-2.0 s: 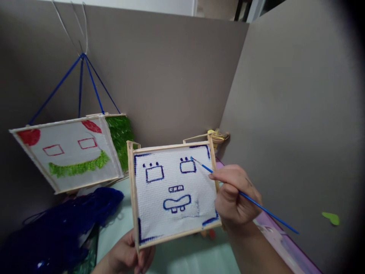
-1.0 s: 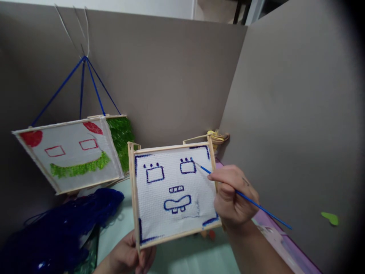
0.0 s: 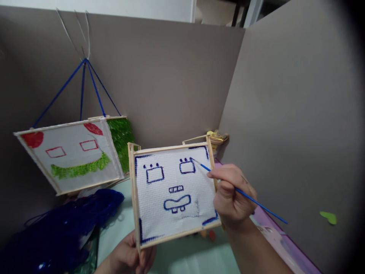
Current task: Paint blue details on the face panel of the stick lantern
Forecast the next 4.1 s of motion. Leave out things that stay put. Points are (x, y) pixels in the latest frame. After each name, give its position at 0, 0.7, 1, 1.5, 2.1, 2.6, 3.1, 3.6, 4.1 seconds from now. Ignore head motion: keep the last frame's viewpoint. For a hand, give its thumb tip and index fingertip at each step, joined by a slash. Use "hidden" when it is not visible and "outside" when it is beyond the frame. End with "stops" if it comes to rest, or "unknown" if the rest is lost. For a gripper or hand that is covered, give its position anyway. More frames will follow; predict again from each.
stick lantern with blue painted faces: (174, 192) (174, 192) (173, 192) (174, 192) (173, 192) (174, 192) (174, 192) (179, 186) (177, 169)
blue paintbrush: (240, 191) (239, 190) (238, 190) (237, 189) (237, 189) (236, 189) (238, 192) (278, 186) (236, 158)
left hand: (137, 257)/(145, 271) (139, 255)/(145, 272) (138, 256)/(144, 272) (138, 256)/(144, 272) (138, 254)/(143, 272) (138, 254)/(143, 271) (138, 255)/(143, 272) (145, 248)/(149, 260) (148, 217)/(150, 225)
right hand: (223, 184)/(211, 177) (222, 181)/(211, 177) (222, 183)/(210, 178) (221, 182)/(210, 178) (221, 183)/(211, 178) (219, 181)/(209, 176) (221, 184)/(211, 179) (265, 179)/(244, 171) (222, 157)/(222, 145)

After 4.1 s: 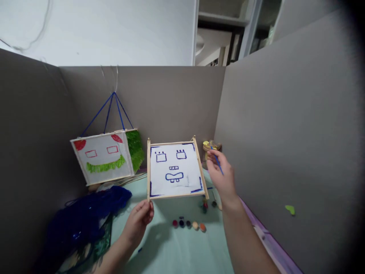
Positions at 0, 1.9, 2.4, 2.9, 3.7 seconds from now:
blue paintbrush: (218, 161) (209, 162) stops
bundle of dark blue yarn: (86, 217) (86, 217) (86, 217) (86, 217) (128, 206)
right hand: (208, 160)/(208, 152) (199, 168)/(206, 151) stops

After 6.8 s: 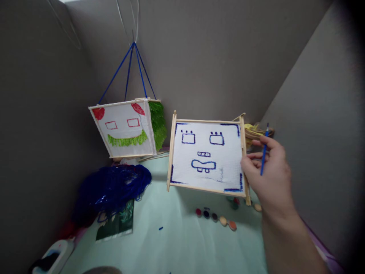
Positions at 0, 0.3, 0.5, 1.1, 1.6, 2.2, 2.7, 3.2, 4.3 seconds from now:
stick lantern with blue painted faces: (206, 156) (206, 156) (207, 156) (208, 154) (196, 155) (189, 161) (188, 159) (186, 155) (205, 154)
blue paintbrush: (265, 150) (265, 149) (266, 150) (276, 150) (342, 161) (268, 156) (259, 151) (293, 152) (263, 182)
right hand: (243, 157)/(259, 136) (244, 157)/(259, 137) (245, 157)/(261, 137) (251, 156)/(272, 137) (312, 161)/(345, 136) (237, 167)/(264, 141) (227, 166)/(259, 139) (261, 157)/(293, 137) (235, 169)/(233, 165)

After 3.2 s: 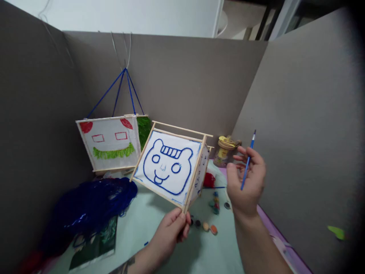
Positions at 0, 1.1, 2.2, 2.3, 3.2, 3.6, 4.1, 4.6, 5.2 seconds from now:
stick lantern with blue painted faces: (172, 166) (189, 164) stops
blue paintbrush: (248, 160) (229, 184) (215, 181) (216, 181) (224, 179) (223, 179) (219, 176) (223, 177) (220, 175)
left hand: (189, 212)/(190, 225) (161, 201)/(161, 211) (162, 204)/(162, 213) stops
right hand: (229, 165)/(247, 149) (210, 176)/(208, 172) (200, 175)/(197, 174) (200, 175)/(198, 174) (208, 173)/(206, 173) (206, 172)/(204, 173) stops

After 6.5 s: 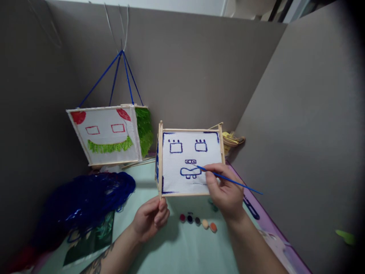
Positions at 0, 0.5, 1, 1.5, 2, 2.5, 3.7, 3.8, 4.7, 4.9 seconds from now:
blue paintbrush: (226, 179) (220, 178) (218, 177) (217, 177) (218, 177) (219, 178) (218, 178) stops

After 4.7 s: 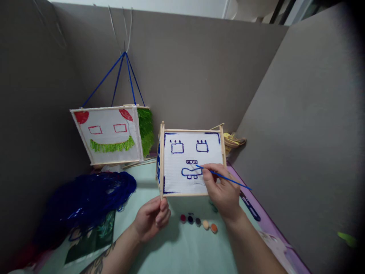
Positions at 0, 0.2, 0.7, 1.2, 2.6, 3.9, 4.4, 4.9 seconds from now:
blue paintbrush: (221, 176) (219, 176) (238, 179) (240, 165) (237, 167) (233, 168) (240, 167) (263, 252)
bundle of dark blue yarn: (88, 202) (88, 202) (88, 202) (88, 202) (136, 194) (102, 194) stops
left hand: (162, 200)/(161, 211) (163, 201)/(161, 211) (162, 200)/(162, 210) (159, 198)/(161, 207) (133, 203)/(140, 192) (165, 206)/(166, 207) (157, 191)/(158, 200) (164, 196)/(168, 201)
right hand: (206, 171)/(203, 169) (206, 171)/(202, 169) (218, 170)/(215, 168) (224, 160)/(226, 154) (221, 164)/(223, 157) (220, 163)/(220, 158) (233, 162)/(234, 153) (229, 240)/(220, 235)

